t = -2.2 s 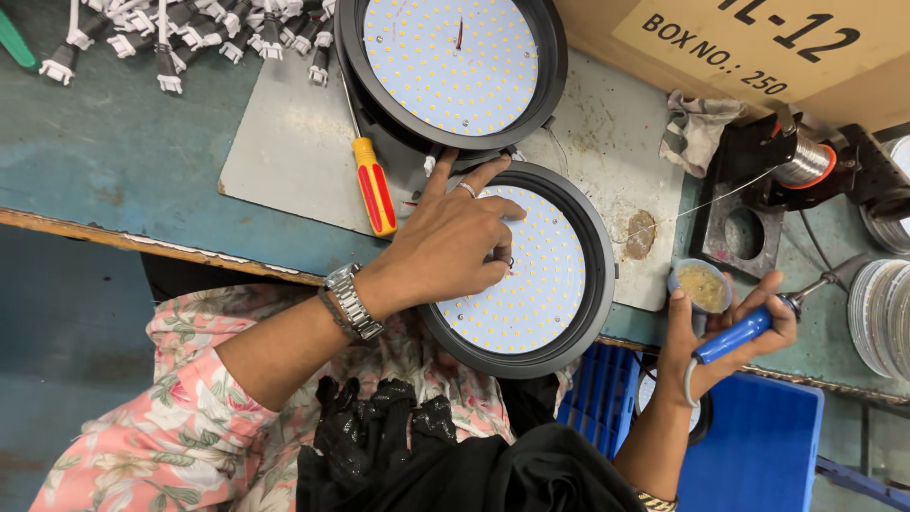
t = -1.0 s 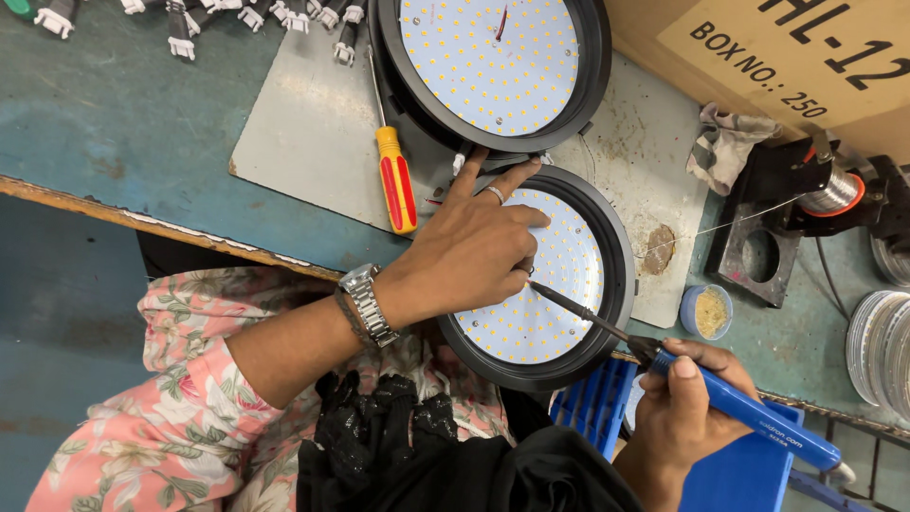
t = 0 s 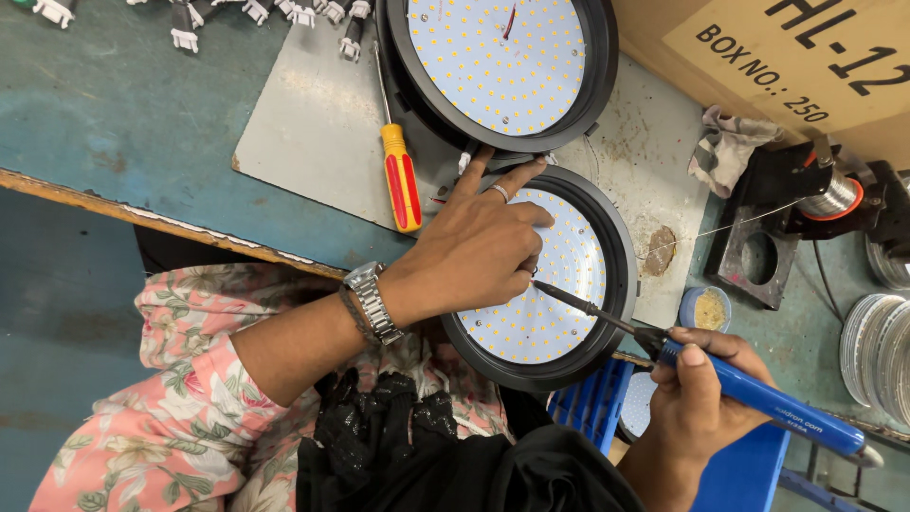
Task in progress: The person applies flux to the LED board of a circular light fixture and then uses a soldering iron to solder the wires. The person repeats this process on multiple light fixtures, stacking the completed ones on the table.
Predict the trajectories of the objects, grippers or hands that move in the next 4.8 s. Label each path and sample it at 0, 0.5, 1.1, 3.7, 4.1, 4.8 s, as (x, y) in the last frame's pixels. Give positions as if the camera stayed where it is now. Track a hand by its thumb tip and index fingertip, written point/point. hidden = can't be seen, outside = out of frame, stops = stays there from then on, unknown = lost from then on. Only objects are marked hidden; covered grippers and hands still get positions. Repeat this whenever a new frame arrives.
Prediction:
blue soldering iron: (697, 363) (701, 359) (721, 359) (763, 389) (725, 375) (653, 348)
round black LED light fixture: (498, 47) (498, 47) (498, 47) hidden (644, 217) (524, 278)
right hand: (693, 350)/(696, 345) (691, 343)/(683, 333) (716, 346)/(713, 340) (783, 440)/(759, 408) (791, 458)/(763, 415) (620, 345)/(662, 325)

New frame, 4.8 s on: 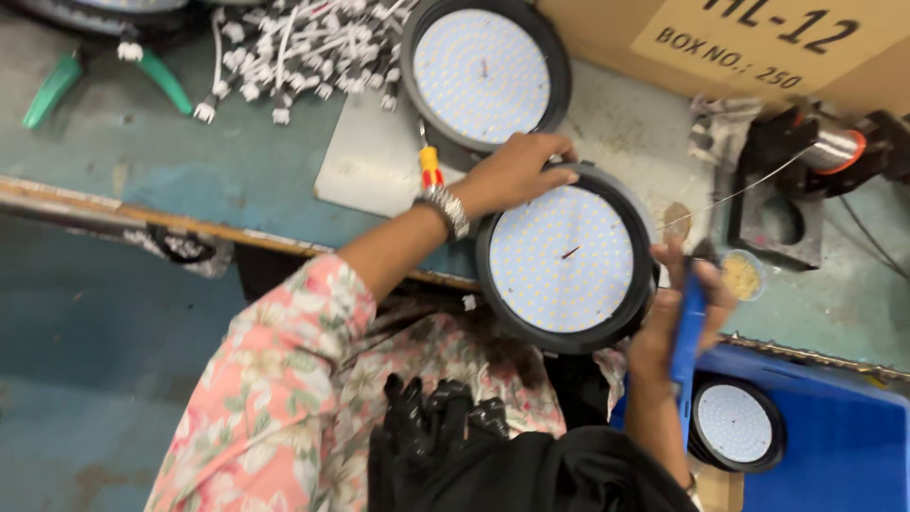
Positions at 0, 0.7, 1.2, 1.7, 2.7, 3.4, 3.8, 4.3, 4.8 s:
blue soldering iron: (695, 292) (659, 302) (648, 301) (640, 278) (653, 303) (639, 282) (633, 291) (776, 343) (801, 306)
round black LED light fixture: (564, 257) (554, 264) (545, 262) (536, 243) (543, 245) (557, 217) (558, 222) (539, 235) (548, 236)
left hand: (576, 176)/(574, 159) (555, 276)/(545, 250) (554, 265)/(548, 265) (539, 237)/(533, 237) (549, 258)/(543, 255) (564, 220)/(559, 214) (553, 240)/(553, 235) (548, 242)/(540, 238) (545, 237)/(537, 239)
right hand: (663, 293)/(700, 269) (584, 319)/(656, 296) (596, 323)/(647, 298) (584, 290)/(634, 272) (602, 301)/(642, 301) (606, 281)/(638, 272) (593, 289)/(631, 286) (736, 330)/(769, 328) (707, 284)/(806, 283)

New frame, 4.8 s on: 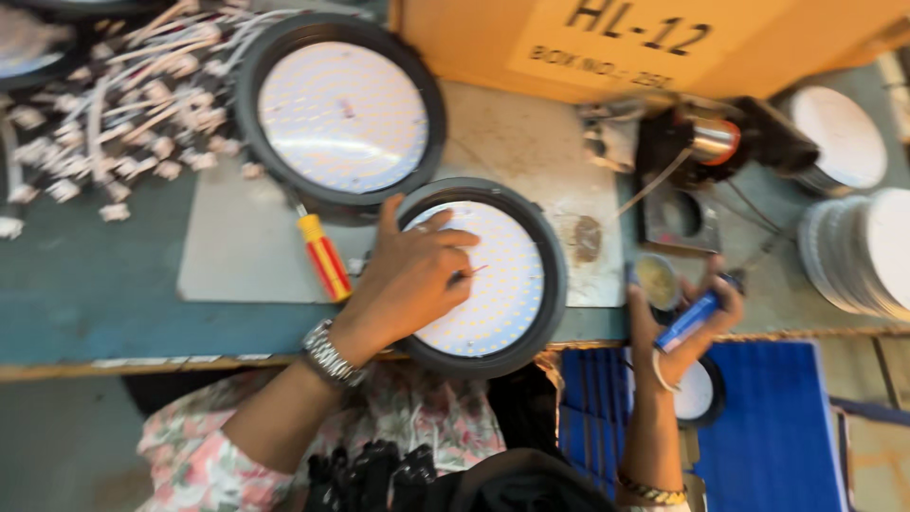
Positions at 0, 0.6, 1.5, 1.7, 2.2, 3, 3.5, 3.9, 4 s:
blue soldering iron: (714, 299) (604, 248) (579, 237) (579, 237) (629, 239) (743, 296) (745, 302) (741, 285) (711, 273)
small round flux tub: (654, 282) (531, 284) (509, 275) (508, 276) (541, 275) (668, 273) (667, 280) stops
left hand: (464, 283)/(457, 284) (470, 278)/(467, 279) (470, 275)/(469, 272) (472, 274)/(469, 270) (473, 271)/(465, 276) (475, 269)/(468, 271) (466, 263)/(459, 275) stops
right hand: (630, 288)/(714, 278) (531, 318)/(590, 256) (510, 305)/(563, 235) (511, 306)/(563, 238) (545, 306)/(621, 240) (662, 286)/(736, 290) (668, 292)/(741, 292) (701, 303)/(745, 286) (696, 311)/(720, 273)

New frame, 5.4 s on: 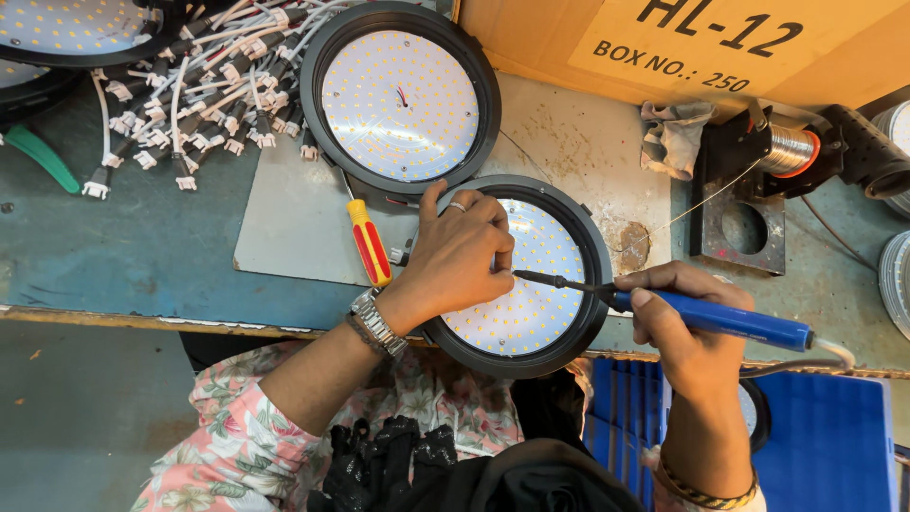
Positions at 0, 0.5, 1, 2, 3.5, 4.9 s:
blue soldering iron: (657, 303) (711, 285) (647, 288) (645, 284) (641, 281) (719, 333)
right hand: (644, 296)/(630, 283) (720, 288)/(701, 262) (627, 273)/(621, 269) (623, 269)/(620, 266) (621, 267)/(614, 265) (734, 330)/(721, 319)

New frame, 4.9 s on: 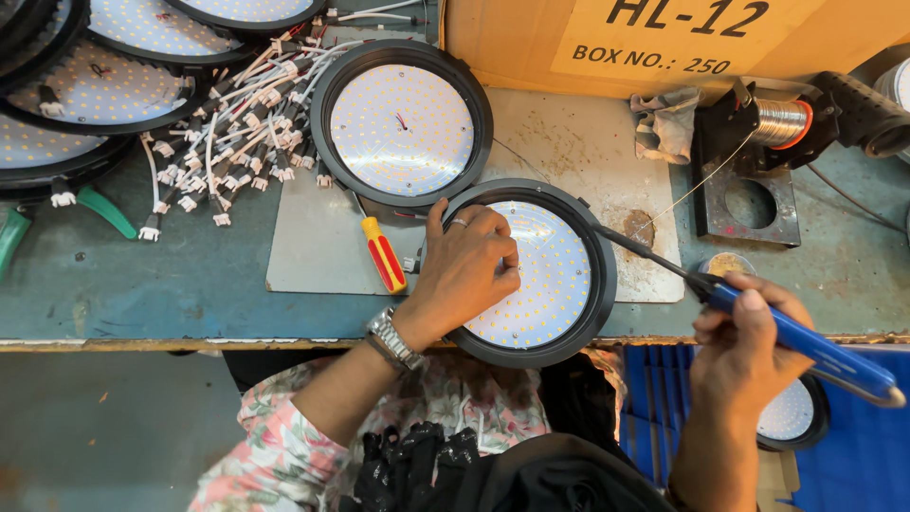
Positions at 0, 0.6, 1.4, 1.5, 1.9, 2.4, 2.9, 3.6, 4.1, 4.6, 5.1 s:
blue soldering iron: (737, 303) (894, 358) (626, 294) (625, 285) (625, 256) (619, 252) (617, 253) (628, 261) (798, 316) (786, 295) (626, 241)
small round flux tub: (727, 270) (727, 270) (727, 270) (727, 270) (727, 270) (727, 270) (727, 270) (727, 270) (727, 270) (726, 279) (553, 274)
round black LED light fixture: (518, 273) (526, 273) (527, 270) (526, 268) (518, 277) (517, 273) (514, 273) (514, 274) (499, 278) (496, 285) (513, 274)
left hand: (512, 274)/(503, 275) (570, 204)/(557, 170) (424, 291)/(426, 275) (481, 299)/(501, 279) (497, 281)/(514, 279) (505, 268)/(503, 260) (515, 289)/(507, 287) (512, 286)/(513, 278) (495, 276)/(485, 277) (489, 284)/(490, 283) (509, 280)/(504, 273)
right hand: (751, 298)/(737, 289) outside/(879, 376) (574, 325)/(617, 288) (580, 325)/(615, 283) (588, 304)/(615, 257) (586, 296)/(610, 250) (586, 297)/(607, 252) (584, 295)/(621, 256) (760, 322)/(801, 297) (689, 292)/(778, 275) (564, 312)/(610, 242)

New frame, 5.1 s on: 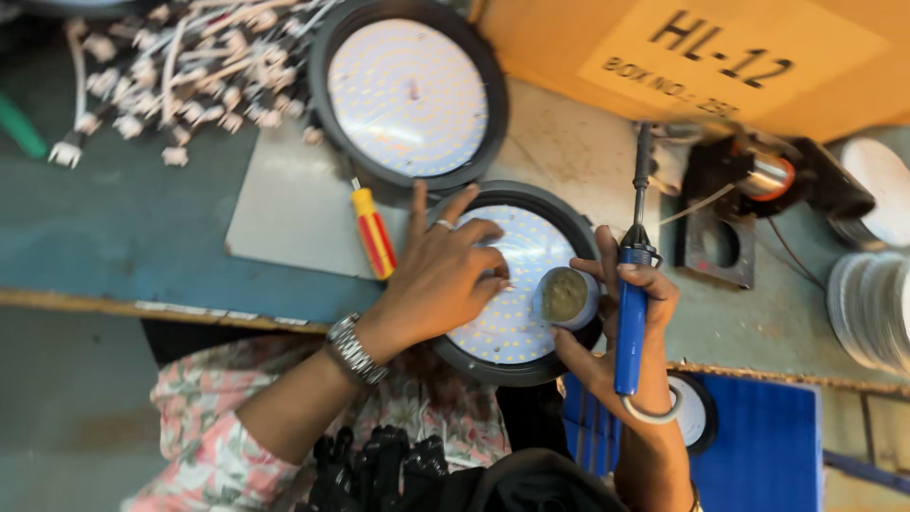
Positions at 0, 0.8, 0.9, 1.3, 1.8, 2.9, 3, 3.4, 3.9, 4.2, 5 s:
blue soldering iron: (634, 273) (632, 257) (632, 258) (631, 260) (631, 261) (766, 307) (763, 311) (759, 347) (687, 319) (685, 313) (680, 313)
small round flux tub: (567, 297) (553, 281) (551, 283) (549, 286) (547, 290) (692, 278) (686, 289) (669, 282) stops
left hand: (502, 288)/(497, 279) (510, 281)/(503, 277) (509, 282)/(503, 277) (511, 281)/(503, 275) (511, 281)/(505, 270) (508, 274)/(498, 279) (505, 274)/(499, 279) (508, 274)/(500, 272) (505, 270)/(497, 272) stops
right hand: (555, 330)/(623, 273) (551, 314)/(618, 257) (551, 315)/(617, 260) (553, 321)/(616, 261) (553, 324)/(617, 262) (680, 295)/(760, 293) (685, 295)/(761, 297) (772, 360)/(775, 328) (690, 306)/(686, 305) (685, 301)/(685, 294) (675, 301)/(672, 291)

